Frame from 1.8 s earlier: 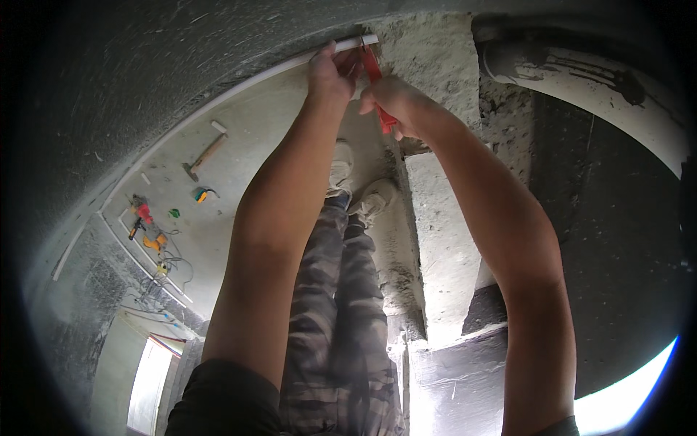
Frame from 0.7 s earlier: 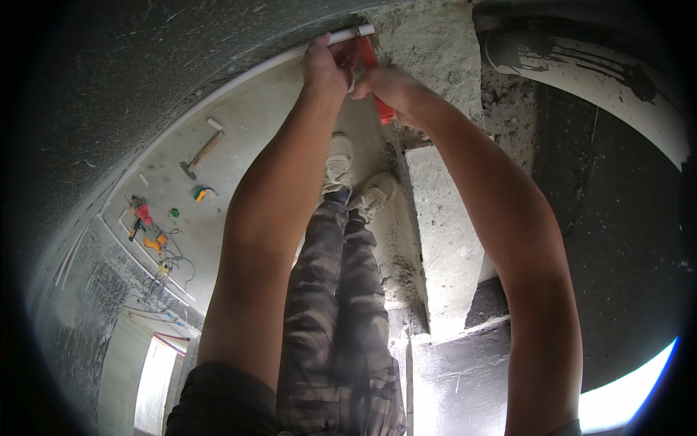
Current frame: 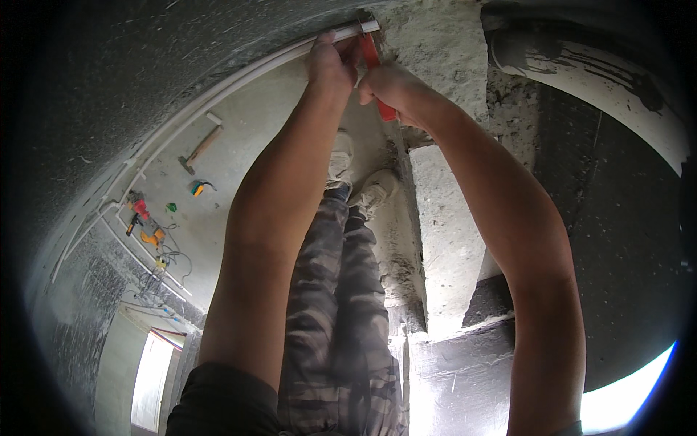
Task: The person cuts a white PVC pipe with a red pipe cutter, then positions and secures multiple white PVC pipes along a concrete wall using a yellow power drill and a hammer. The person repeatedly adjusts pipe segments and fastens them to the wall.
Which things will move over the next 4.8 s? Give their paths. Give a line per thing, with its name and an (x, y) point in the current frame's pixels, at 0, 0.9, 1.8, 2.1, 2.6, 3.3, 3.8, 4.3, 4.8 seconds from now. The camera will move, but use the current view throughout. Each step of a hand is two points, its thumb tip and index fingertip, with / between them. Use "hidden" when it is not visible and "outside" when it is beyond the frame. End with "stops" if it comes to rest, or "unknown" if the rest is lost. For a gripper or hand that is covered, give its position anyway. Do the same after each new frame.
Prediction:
red pipe cutter: (372, 63) (385, 74) (432, 86) (430, 99) (404, 118) (385, 147) (421, 188) (361, 174) (307, 164)
long white pipe with tee and branch: (198, 111) (210, 113) (188, 135) (172, 157) (201, 146) (215, 162) (200, 182) (157, 203) (118, 235)
left hand: (329, 34)/(339, 34) (334, 39)/(342, 41) (363, 65)/(367, 74) (347, 79)/(333, 69) (339, 95)/(329, 91) (347, 130)/(331, 127) (359, 154)/(351, 155) (301, 155)/(298, 145) (170, 262)/(158, 255)
right hand: (359, 92)/(367, 90) (372, 105)/(383, 106) (390, 114)/(396, 94) (389, 129)/(401, 114) (386, 147)/(398, 127) (369, 164)/(383, 168) (390, 206)/(401, 223) (298, 184)/(299, 153) (124, 237)/(127, 220)

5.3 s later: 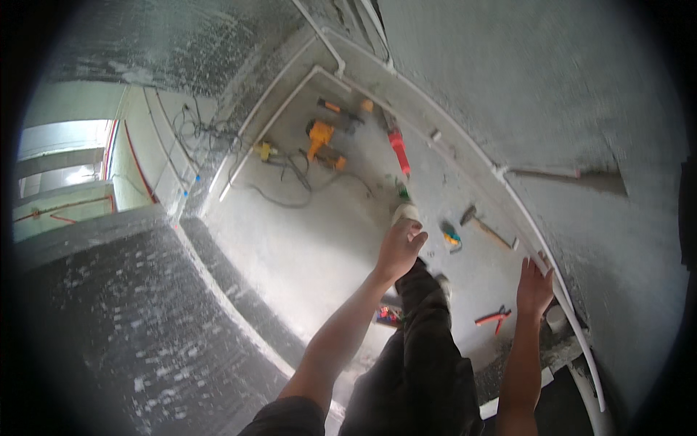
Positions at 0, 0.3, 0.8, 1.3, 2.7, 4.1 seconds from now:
long white pipe with tee and branch: (463, 174) (437, 156) (409, 139) (393, 102) (415, 75) (429, 80)
left hand: (423, 235)/(417, 228) (360, 142)/(358, 140) (320, 60)/(316, 56) (321, 27)/(325, 29) outside (355, 20)/(360, 27)
right hand: (553, 271)/(545, 256) (524, 243)/(513, 235) (492, 208)/(484, 204) (509, 211)/(506, 208) (515, 161)/(513, 161) (517, 164)/(520, 166)

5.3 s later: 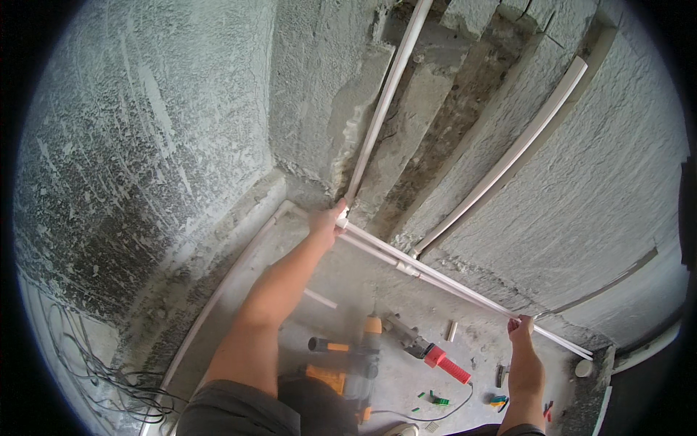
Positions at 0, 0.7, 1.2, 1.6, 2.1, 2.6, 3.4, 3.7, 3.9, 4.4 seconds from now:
long white pipe with tee and branch: (436, 275) (434, 271) (432, 272) (439, 273) (438, 276) (451, 282) (436, 273) (433, 268) stops
left hand: (344, 200)/(339, 209) (344, 200)/(341, 209) (338, 201)/(333, 207) (345, 202)/(333, 208) (348, 203)/(343, 209) (322, 192)/(323, 199) (326, 194)/(326, 201) (337, 195)/(337, 208) (335, 193)/(336, 207) (344, 198)/(345, 212)
right hand: (521, 314)/(519, 317) (526, 312)/(525, 315) (512, 303)/(511, 304) (521, 307)/(518, 308) (528, 314)/(526, 314) (522, 315)/(521, 313) (521, 312)/(520, 314) (531, 314)/(528, 315) stops

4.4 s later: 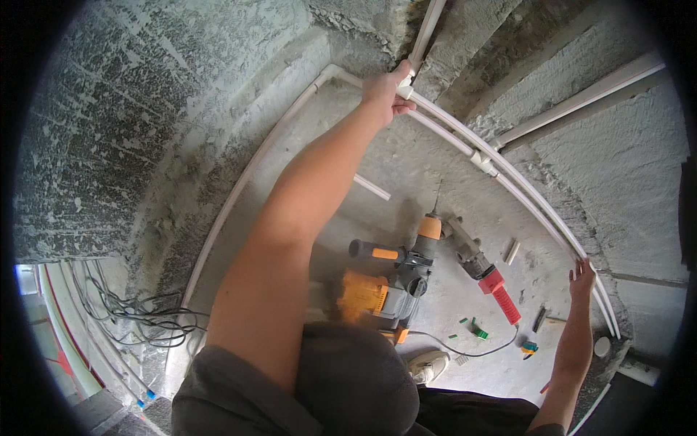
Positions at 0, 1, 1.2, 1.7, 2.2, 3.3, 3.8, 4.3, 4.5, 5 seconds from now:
left hand: (408, 63)/(408, 81) (410, 68)/(403, 88) (406, 68)/(402, 85) (407, 70)/(401, 87) (412, 74)/(413, 92) (402, 68)/(395, 89) (400, 66)/(394, 81) (400, 65)/(399, 78) stops
right hand: (589, 260)/(585, 258) (588, 260)/(586, 259) (587, 258)/(584, 256) (586, 256)/(583, 252) (585, 246)/(578, 241) (553, 216)/(547, 211) (535, 191)/(527, 188) (520, 173)/(508, 170) (497, 157)/(487, 155) (485, 149)/(481, 148)

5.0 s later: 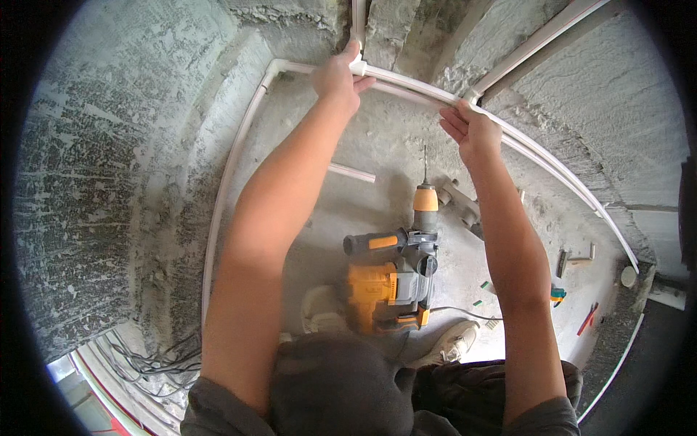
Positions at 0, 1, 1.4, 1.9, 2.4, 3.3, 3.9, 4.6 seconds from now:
L-shaped white pipe with elbow: (352, 172) (352, 172) (352, 172) (352, 172) (352, 172) (352, 172) (240, 166) (242, 257)
left hand: (354, 42)/(355, 54) (351, 43)/(353, 50) (357, 41)/(357, 54) (358, 41)/(356, 54) (359, 42)/(357, 51) (262, 218)/(248, 198) (248, 173)/(235, 149) (335, 89)/(334, 83)
right hand: (463, 102)/(459, 102) (461, 102)/(459, 103) (457, 100)/(455, 102) (456, 97)/(454, 99) (457, 99)/(455, 98) (449, 94)/(449, 97) (445, 93)/(444, 95) (463, 86)/(455, 86)

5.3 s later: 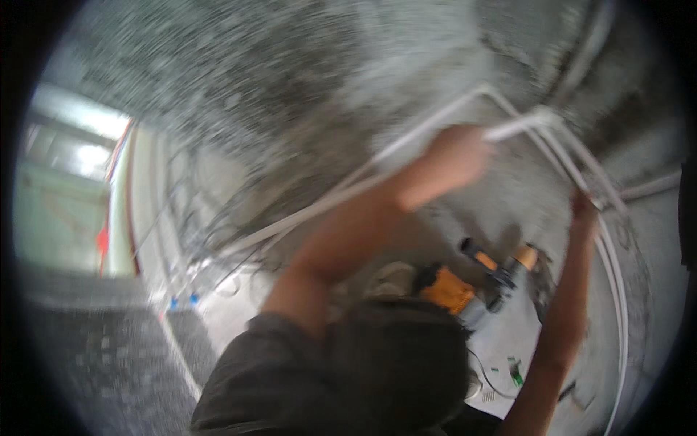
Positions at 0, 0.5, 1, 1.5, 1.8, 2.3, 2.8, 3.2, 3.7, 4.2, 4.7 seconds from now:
long white pipe with tee and branch: (599, 223) (595, 215) (596, 212) (599, 215) (581, 182) (559, 150) (555, 143) (595, 214) stops
L-shaped white pipe with elbow: (376, 183) (408, 117) (415, 112) (418, 102) (424, 100) (423, 103) (417, 103) (420, 102) stops
left hand: (484, 153)/(481, 150) (415, 124)/(419, 105) (418, 120)/(425, 98) (413, 110)/(423, 88) (421, 110)/(431, 89) (418, 110)/(426, 92) (414, 110)/(425, 92) (426, 111)/(434, 95) (426, 112)/(433, 98) (425, 114)/(432, 100) (433, 110)/(433, 104)

